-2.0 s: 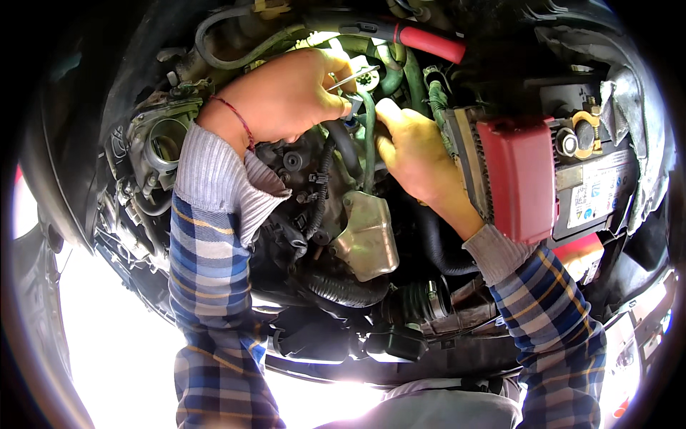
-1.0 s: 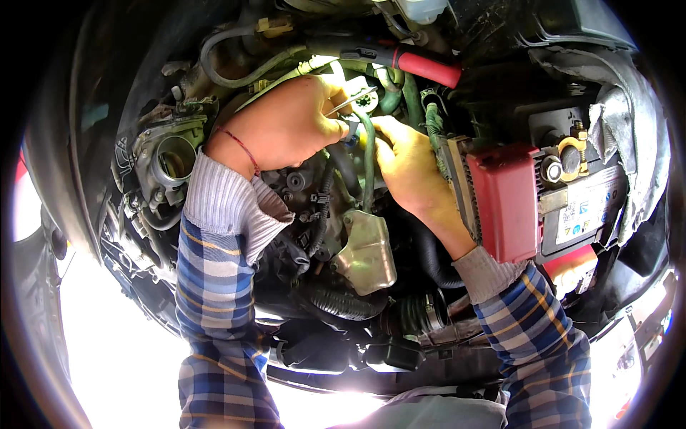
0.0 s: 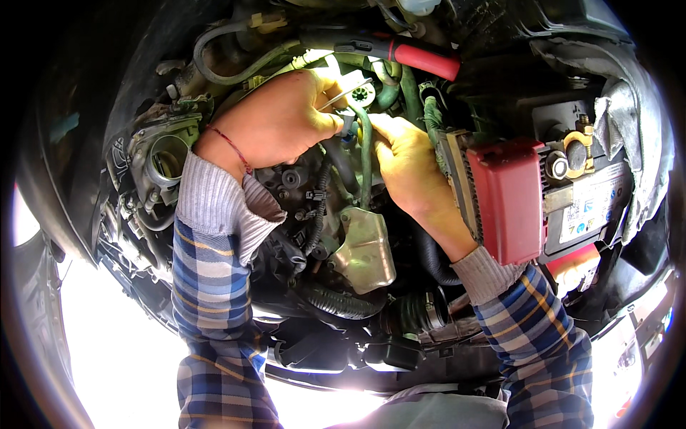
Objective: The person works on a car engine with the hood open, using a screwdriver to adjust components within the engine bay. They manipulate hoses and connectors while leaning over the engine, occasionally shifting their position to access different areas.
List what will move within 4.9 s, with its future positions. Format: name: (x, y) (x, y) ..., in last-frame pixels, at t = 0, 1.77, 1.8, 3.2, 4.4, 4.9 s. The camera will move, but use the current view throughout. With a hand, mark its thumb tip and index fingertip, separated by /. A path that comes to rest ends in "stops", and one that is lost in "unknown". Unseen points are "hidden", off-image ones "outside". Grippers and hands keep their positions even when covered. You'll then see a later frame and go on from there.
yellow-handled pliers: hidden hidden hidden hidden (399, 198) (637, 284)
right hand: (382, 144)/(369, 125) (375, 133)/(367, 122) (376, 134)/(367, 123) (366, 139)/(357, 127) (383, 206)/(401, 177) (605, 297)/(625, 247)

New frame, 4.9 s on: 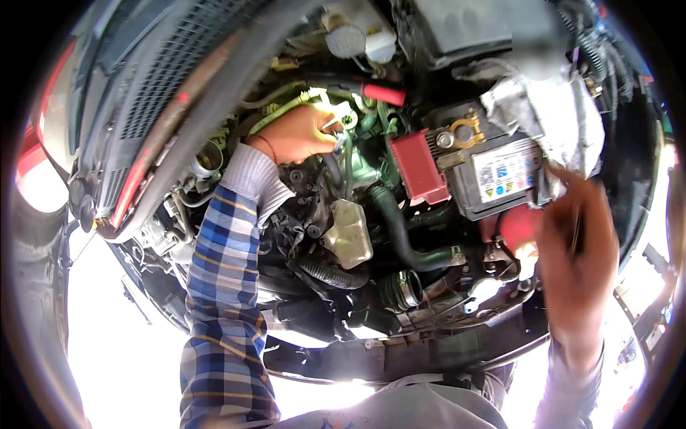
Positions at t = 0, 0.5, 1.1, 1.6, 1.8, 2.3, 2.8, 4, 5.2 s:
small screwdriver with blue-black handle: (327, 125) (325, 151) (324, 193) (386, 291) (384, 275) (363, 241) (390, 205) (368, 191) hidden
yellow-handled pliers: (576, 228) (481, 143) (488, 90) outside outside hidden hidden hidden hidden
left hand: (330, 146)/(333, 136) (327, 146)/(320, 137) (327, 209)/(333, 191) (392, 298)/(403, 277) (393, 291)/(398, 257) (372, 232)/(365, 206) (329, 147)/(317, 143) (339, 155)/(320, 149) (309, 144)/(297, 136)
right hand: (528, 230)/(532, 187) (476, 150)/(480, 127) (477, 137)/(496, 82) unknown

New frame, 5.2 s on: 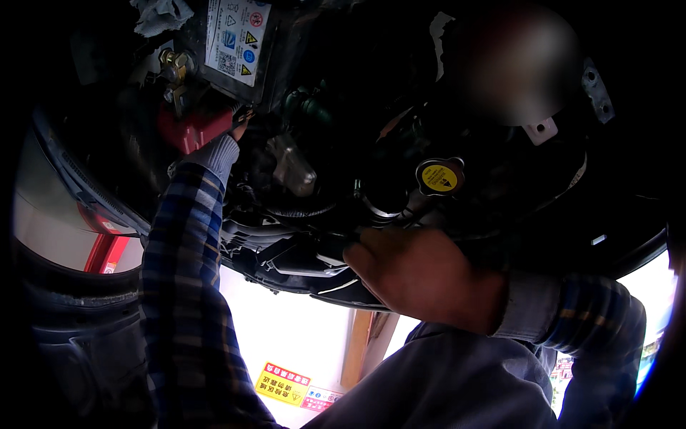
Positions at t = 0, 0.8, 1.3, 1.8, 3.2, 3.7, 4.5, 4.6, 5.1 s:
small screwdriver with blue-black handle: hidden hidden hidden hidden (287, 107) (277, 95) hidden hidden hidden
left hand: (251, 107)/(244, 106) (240, 96)/(236, 95) (238, 101)/(236, 100) (251, 106)/(251, 104) (264, 92)/(263, 90) (269, 88)/(267, 82) (274, 85)/(275, 81) (272, 87)/(272, 83) (270, 91)/(267, 87)
right hand: (367, 272)/(362, 258) (374, 254)/(372, 245) (373, 259)/(379, 251) (366, 272)/(365, 264) (280, 109)/(277, 97) (273, 108)/(272, 95) (287, 93)/(298, 83) (280, 90)/(289, 84) (272, 85)/(273, 72)

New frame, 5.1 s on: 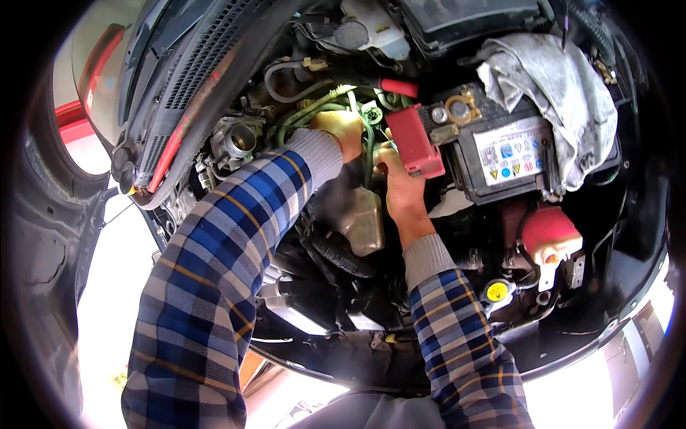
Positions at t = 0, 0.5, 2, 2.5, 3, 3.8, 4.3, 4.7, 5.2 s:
small screwdriver with blue-black handle: hidden (392, 142) hidden (405, 186) (380, 174) (369, 150) (362, 136) (344, 134) (332, 150)
left hand: (351, 142)/(348, 135) (360, 152)/(350, 144) (347, 139)/(345, 133) (326, 141)/(330, 122) (346, 134)/(354, 130) (354, 134)/(362, 132) (356, 148)/(369, 131) (351, 143)/(355, 135) (348, 153)/(353, 145)
right hand: (383, 148)/(386, 138) (394, 135)/(391, 130) (386, 147)/(384, 147) (396, 172)/(396, 175) (376, 175)/(386, 166) (363, 154)/(377, 144) (371, 154)/(371, 133) (385, 166)/(391, 153) (375, 158)/(381, 149)

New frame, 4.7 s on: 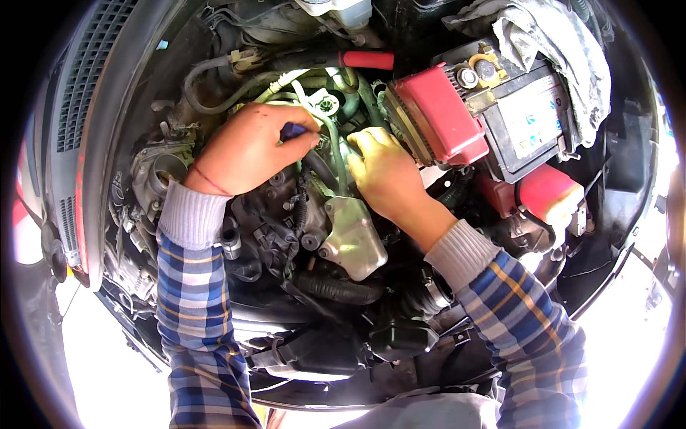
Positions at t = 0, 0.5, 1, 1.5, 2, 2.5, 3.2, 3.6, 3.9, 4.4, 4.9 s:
small screwdriver with blue-black handle: (298, 131) (289, 155) hidden hidden hidden hidden hidden hidden hidden hidden hidden
left hand: (310, 140)/(312, 130) (310, 154)/(313, 143) (306, 169)/(305, 159) (305, 140)/(300, 133) (310, 121)/(302, 119) (307, 130)/(299, 131) (309, 149)/(301, 150) (309, 163)/(304, 168) (310, 145)/(299, 147) (312, 130)/(301, 131) (299, 133)/(291, 138)
right hand: (352, 159)/(354, 142) (334, 153)/(338, 141) (328, 153)/(334, 143) (336, 143)/(335, 133) (348, 141)/(343, 126) (366, 134)/(359, 121) (364, 140)/(358, 130) (362, 143)/(354, 132) (368, 135)/(361, 124) (364, 138)/(357, 126) (344, 137)/(340, 122)

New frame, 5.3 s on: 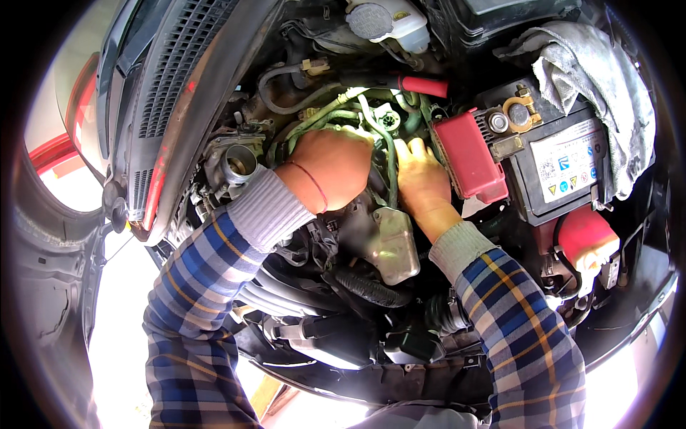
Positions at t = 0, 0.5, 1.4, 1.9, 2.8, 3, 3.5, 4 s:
small screwdriver with blue-black handle: hidden hidden (349, 139) (355, 125) (363, 127) (362, 128) (367, 132) (370, 131)
gray electrical connector: hidden (370, 144) (349, 151) (363, 148) (386, 143) (381, 143) (386, 146) (389, 145)
left hand: (354, 163)/(353, 159) (348, 170)/(360, 150) (343, 157)/(352, 135) (357, 137)/(369, 117) (360, 136)/(371, 119) (363, 134)/(369, 121) (366, 140)/(366, 135) (368, 140)/(366, 134)
right hand: (395, 161)/(390, 146) (388, 162)/(379, 142) (380, 158)/(375, 137) (381, 150)/(382, 122) (391, 150)/(391, 126) (391, 145)/(389, 128) (395, 153)/(386, 129) (395, 152)/(386, 127)

